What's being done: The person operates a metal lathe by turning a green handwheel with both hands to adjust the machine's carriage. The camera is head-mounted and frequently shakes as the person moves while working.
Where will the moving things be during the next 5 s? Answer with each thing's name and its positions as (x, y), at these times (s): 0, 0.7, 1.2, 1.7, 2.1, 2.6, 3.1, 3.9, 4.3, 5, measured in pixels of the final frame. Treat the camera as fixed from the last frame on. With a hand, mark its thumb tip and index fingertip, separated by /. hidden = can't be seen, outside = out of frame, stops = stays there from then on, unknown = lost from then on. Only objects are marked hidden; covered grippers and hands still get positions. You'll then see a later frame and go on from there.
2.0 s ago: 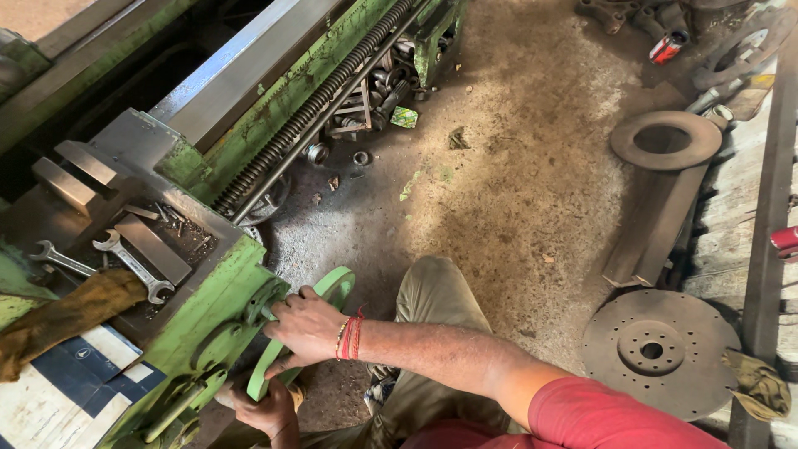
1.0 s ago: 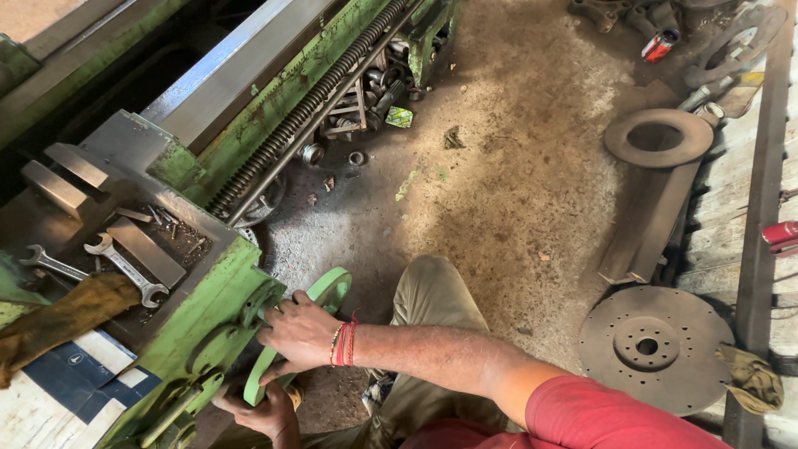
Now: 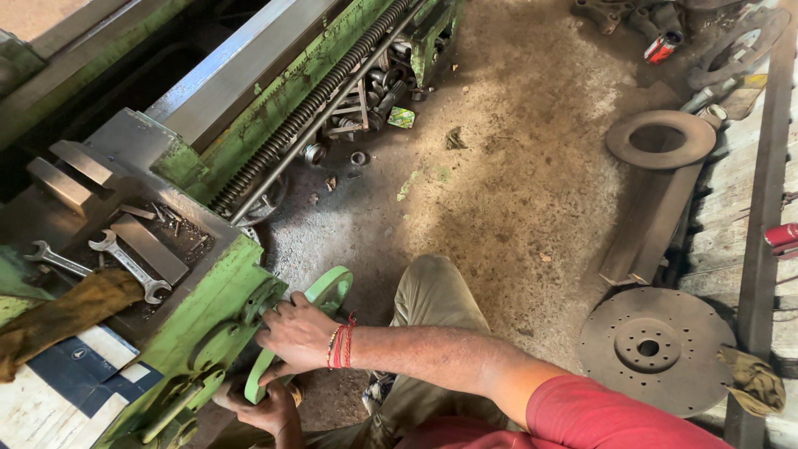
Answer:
green handwheel: (297, 332) (299, 321) (300, 322) (301, 330) (301, 329) (302, 330) (301, 332) (299, 329) (309, 310) (298, 308)
left hand: (263, 374)/(239, 377) (270, 363)/(227, 371) (271, 364)/(232, 370) (268, 373)/(234, 372) (270, 370)/(225, 380) (269, 374)/(236, 376) (262, 376)/(245, 375) (270, 364)/(249, 355) (289, 356)/(268, 355) (286, 342)/(267, 347)
right hand: (271, 391)/(277, 337) (269, 376)/(271, 326) (271, 378)/(274, 328) (269, 390)/(280, 339) (269, 388)/(278, 339) (267, 391)/(276, 343) (268, 395)/(274, 349) (264, 398)/(268, 359) (284, 349)/(283, 308) (287, 337)/(292, 297)

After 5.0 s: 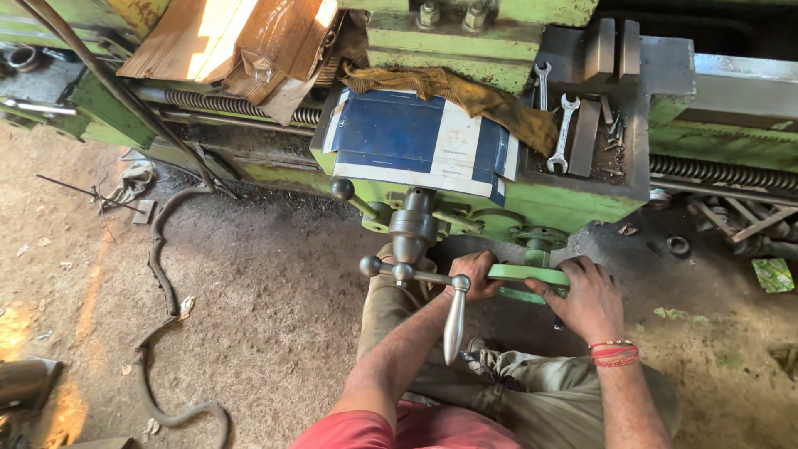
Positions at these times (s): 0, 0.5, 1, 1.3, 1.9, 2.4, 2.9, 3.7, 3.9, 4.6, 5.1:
left hand: (503, 278)/(493, 264) (500, 276)/(493, 262) (499, 276)/(491, 262) (497, 276)/(489, 262) (498, 277)/(481, 271) (491, 280)/(477, 268) (492, 283)/(480, 268) (468, 245)/(466, 255) (471, 242)/(470, 241) (480, 238)/(487, 246) (484, 219)/(496, 227)
right hand: (528, 284)/(561, 271) (525, 285)/(560, 269) (523, 285)/(558, 268) (522, 285)/(556, 267) (516, 291)/(554, 272) (512, 291)/(548, 272) (490, 290)/(523, 279) (486, 287)/(519, 278) (486, 288)/(517, 279) (486, 290)/(512, 275) (491, 284)/(521, 274)

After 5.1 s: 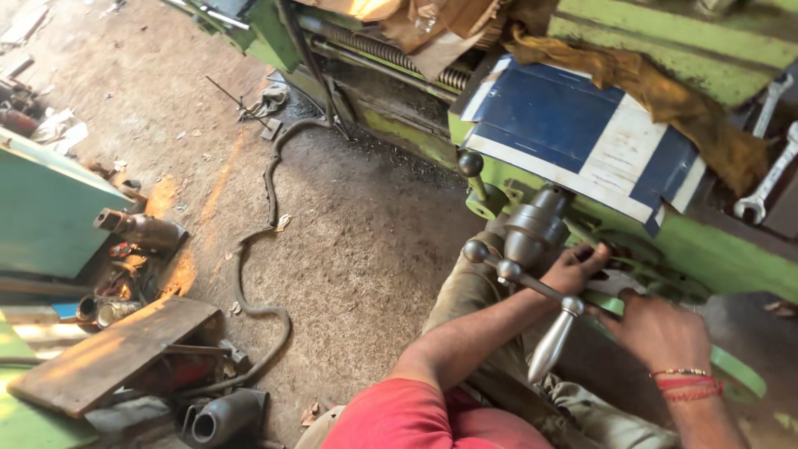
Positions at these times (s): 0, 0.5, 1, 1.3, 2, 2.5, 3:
green handwheel: (673, 342) (680, 341) (665, 346) (664, 347) (670, 348) (667, 350) (639, 343)
left hand: (611, 242)/(619, 254) (611, 244)/(617, 251) (589, 275)/(587, 284) (575, 289)/(578, 280) (593, 317)/(602, 289) (588, 318)/(590, 292) (577, 312)/(570, 298)
right hand: (591, 313)/(632, 316) (593, 315)/(628, 311) (580, 316)/(619, 318) (597, 318)/(616, 314) (616, 307)/(617, 308) (606, 321)/(617, 305) (673, 375)/(709, 364)

